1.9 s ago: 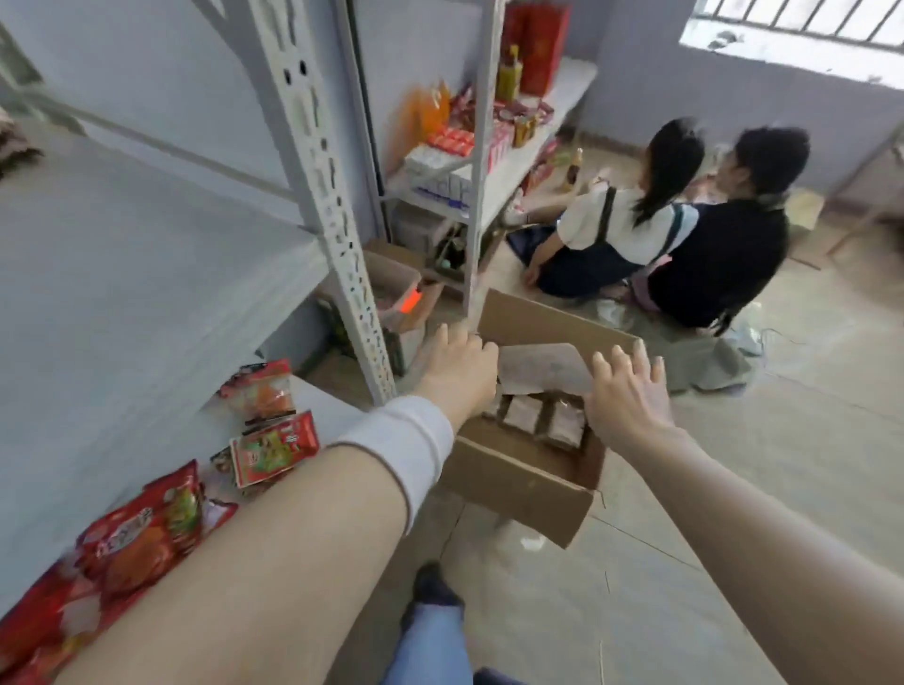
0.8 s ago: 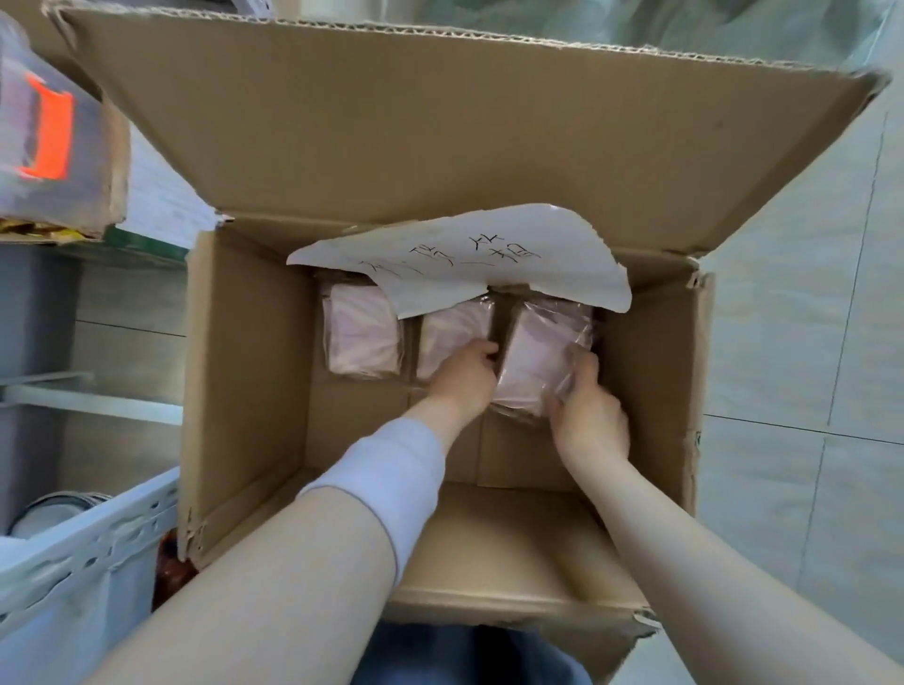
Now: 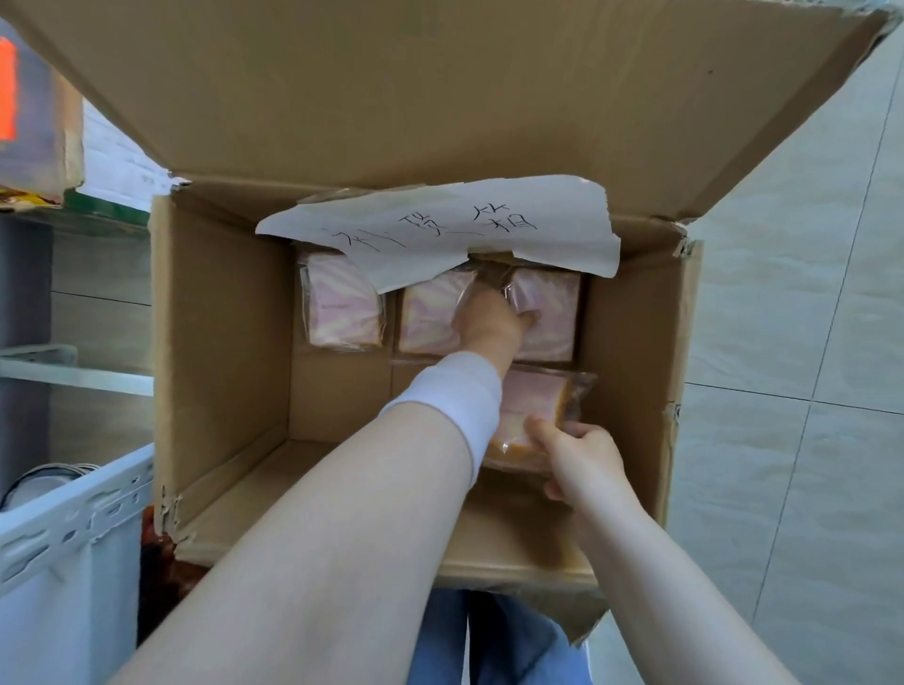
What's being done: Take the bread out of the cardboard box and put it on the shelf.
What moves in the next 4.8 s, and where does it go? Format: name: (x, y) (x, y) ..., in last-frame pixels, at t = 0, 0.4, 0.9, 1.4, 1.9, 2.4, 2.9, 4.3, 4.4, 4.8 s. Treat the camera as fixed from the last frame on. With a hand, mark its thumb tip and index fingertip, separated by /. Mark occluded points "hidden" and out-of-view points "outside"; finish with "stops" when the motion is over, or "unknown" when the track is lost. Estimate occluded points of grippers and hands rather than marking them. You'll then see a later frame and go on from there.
wrapped purple swirl bread: (534, 417) (529, 441) (576, 453) outside hidden hidden hidden hidden hidden hidden
wrapped purple swirl bread: (544, 314) (541, 330) (504, 348) (311, 522) hidden hidden hidden hidden hidden hidden
left hand: (534, 310)/(495, 288) (524, 310)/(502, 320) (486, 336)/(482, 338) (250, 565)/(228, 518) unknown
right hand: (526, 411)/(543, 423) (547, 445)/(548, 481) (597, 459)/(594, 478) outside unknown

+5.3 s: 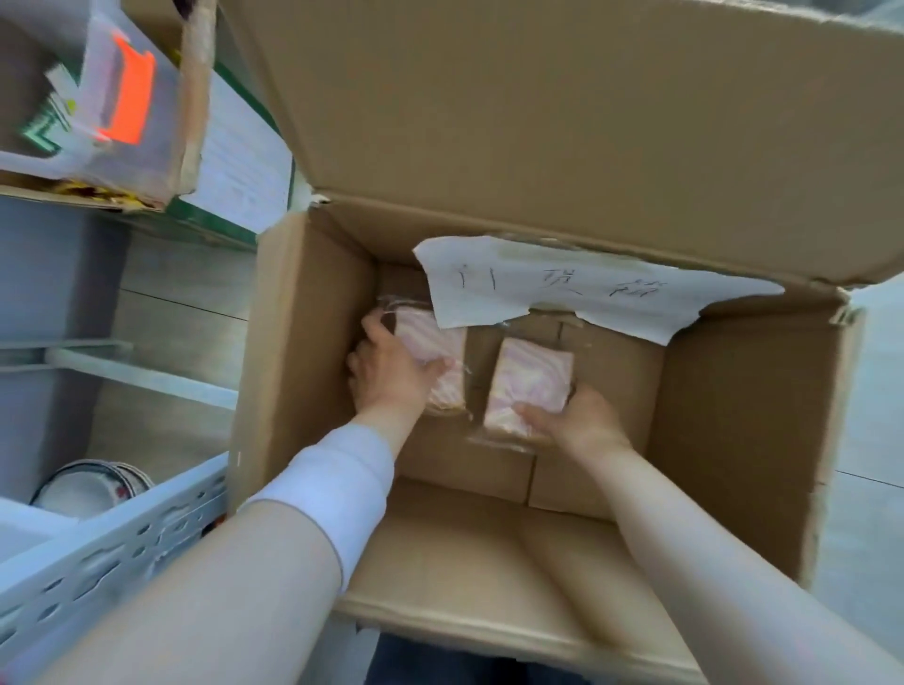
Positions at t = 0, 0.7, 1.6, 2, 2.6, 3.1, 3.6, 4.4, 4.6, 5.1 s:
wrapped purple swirl bread: (431, 356) (412, 433) hidden hidden hidden hidden hidden hidden hidden hidden
wrapped purple swirl bread: (527, 388) (562, 447) hidden hidden hidden hidden hidden hidden hidden hidden
left hand: (449, 358)/(378, 313) (401, 402)/(350, 391) unknown
right hand: (512, 403)/(557, 395) (559, 450)/(600, 415) unknown

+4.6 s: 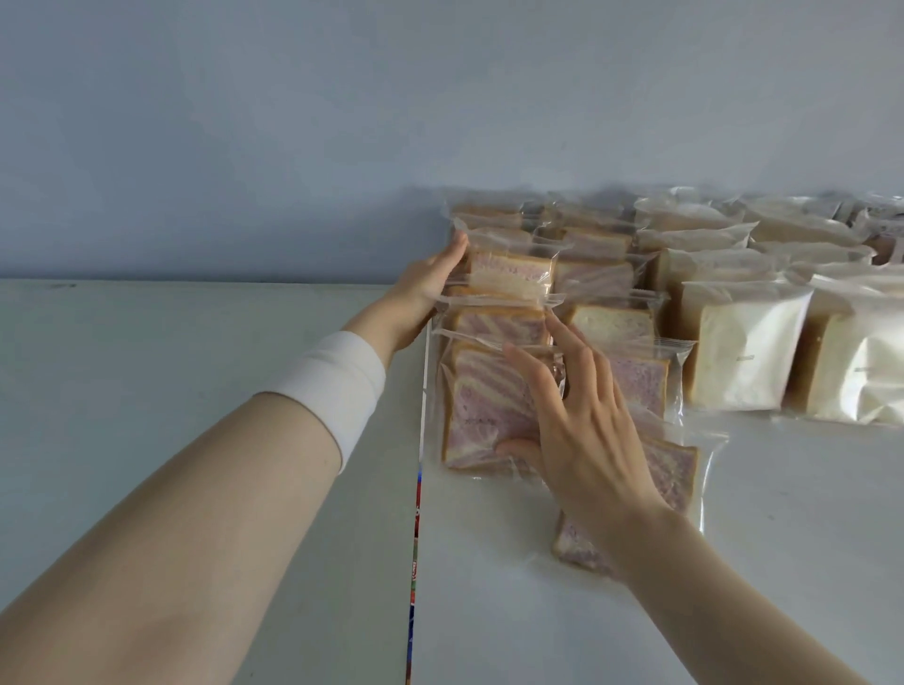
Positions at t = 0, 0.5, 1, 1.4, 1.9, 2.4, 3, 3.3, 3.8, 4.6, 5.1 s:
wrapped purple swirl bread: (638, 381) (638, 381) (638, 381) (642, 374) (621, 350) (656, 313) (638, 298) stops
wrapped purple swirl bread: (497, 325) (502, 316) (519, 309) (519, 309) (519, 309) (519, 309) (519, 309) (519, 309) (519, 309) hidden hidden
wrapped purple swirl bread: (494, 410) (495, 395) (513, 402) (513, 402) (513, 402) (513, 402) (513, 402) (513, 402) (505, 364) (534, 368) (534, 368)
wrapped purple swirl bread: (653, 494) (653, 494) (653, 494) (621, 489) (643, 436) (634, 391) (630, 373) (640, 371) (640, 371) (640, 371) (634, 365)
left hand: (462, 230)/(487, 258) (432, 279)/(451, 285) (476, 304)/(464, 262) (639, 383)/(641, 300) (649, 333)/(621, 312) (690, 316)/(670, 270) (625, 367)/(652, 237) (512, 354)/(474, 215) (515, 314)/(449, 255) (638, 275)/(620, 209) (644, 340)/(624, 274)
right hand: (505, 461)/(521, 353) (521, 434)/(524, 339) (589, 358)/(614, 298) (605, 520)/(659, 469) (632, 463)/(683, 387) (630, 410)/(696, 340) (624, 401)/(701, 332) (559, 438)/(625, 360) (501, 428)/(544, 343) (638, 420)/(703, 369) (638, 392)/(657, 352)

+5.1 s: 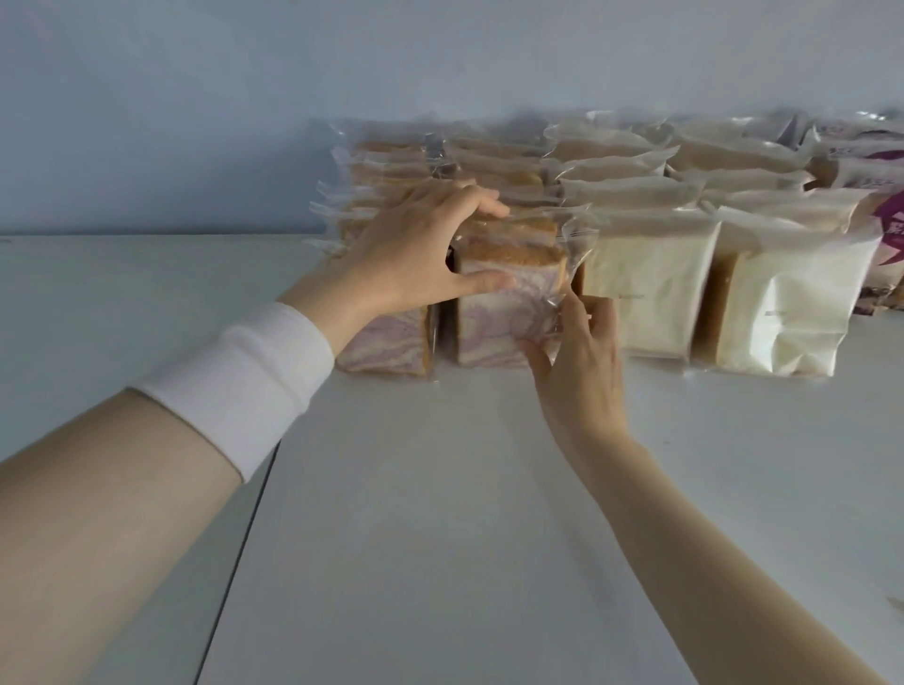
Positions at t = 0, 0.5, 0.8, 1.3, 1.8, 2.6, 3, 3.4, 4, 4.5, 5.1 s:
wrapped purple swirl bread: (508, 308) (479, 282) stops
wrapped white bread: (643, 287) (643, 287) (644, 298) (631, 282) (673, 300) stops
wrapped white bread: (788, 304) (788, 304) (788, 304) (788, 304) (788, 304) (738, 283) (739, 319) stops
left hand: (509, 280)/(502, 209) (533, 269)/(516, 190) (677, 282)/(679, 171) (639, 276)/(643, 200) (791, 279)/(814, 175) (741, 283)/(766, 182) outside/(903, 138) (897, 207)/(886, 154) (876, 217)/(885, 153) outside outside
right hand: (525, 339)/(548, 296) (548, 340)/(588, 274) (659, 349)/(720, 270) (628, 329)/(687, 254) (792, 358)/(871, 303) (748, 326)/(777, 288) (902, 318)/outside (854, 280)/(874, 264) (866, 282)/(873, 263) outside outside

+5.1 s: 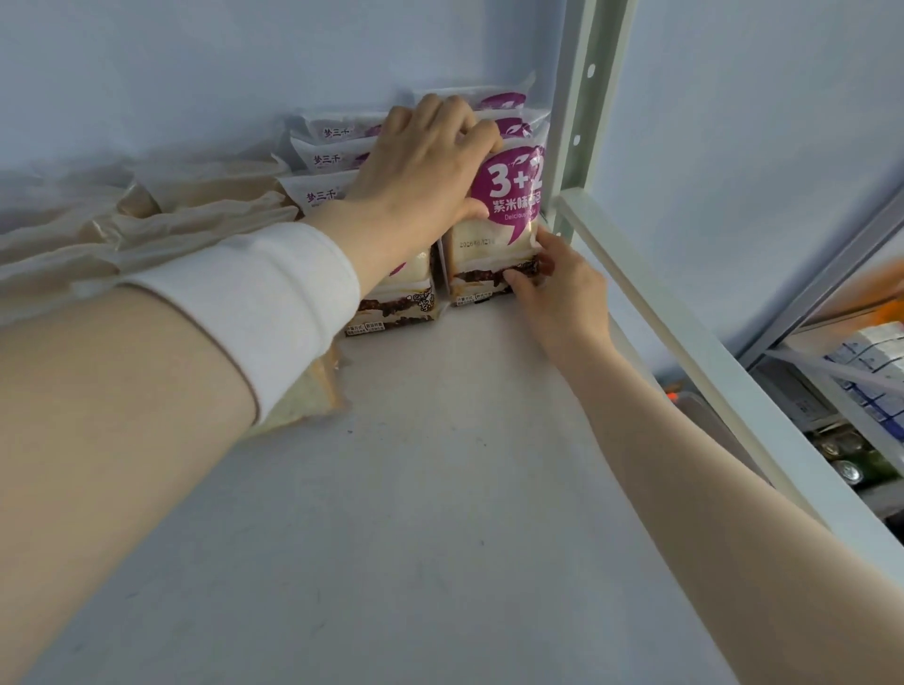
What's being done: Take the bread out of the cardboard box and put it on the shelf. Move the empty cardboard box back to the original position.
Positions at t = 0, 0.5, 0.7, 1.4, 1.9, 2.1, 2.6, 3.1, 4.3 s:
left hand: (487, 209)/(485, 129) (478, 449)/(486, 365) (530, 673)/(548, 574) outside outside outside/(729, 676) outside outside unknown
right hand: (506, 270)/(531, 219) (607, 481)/(665, 400) outside/(811, 675) outside outside outside outside outside outside

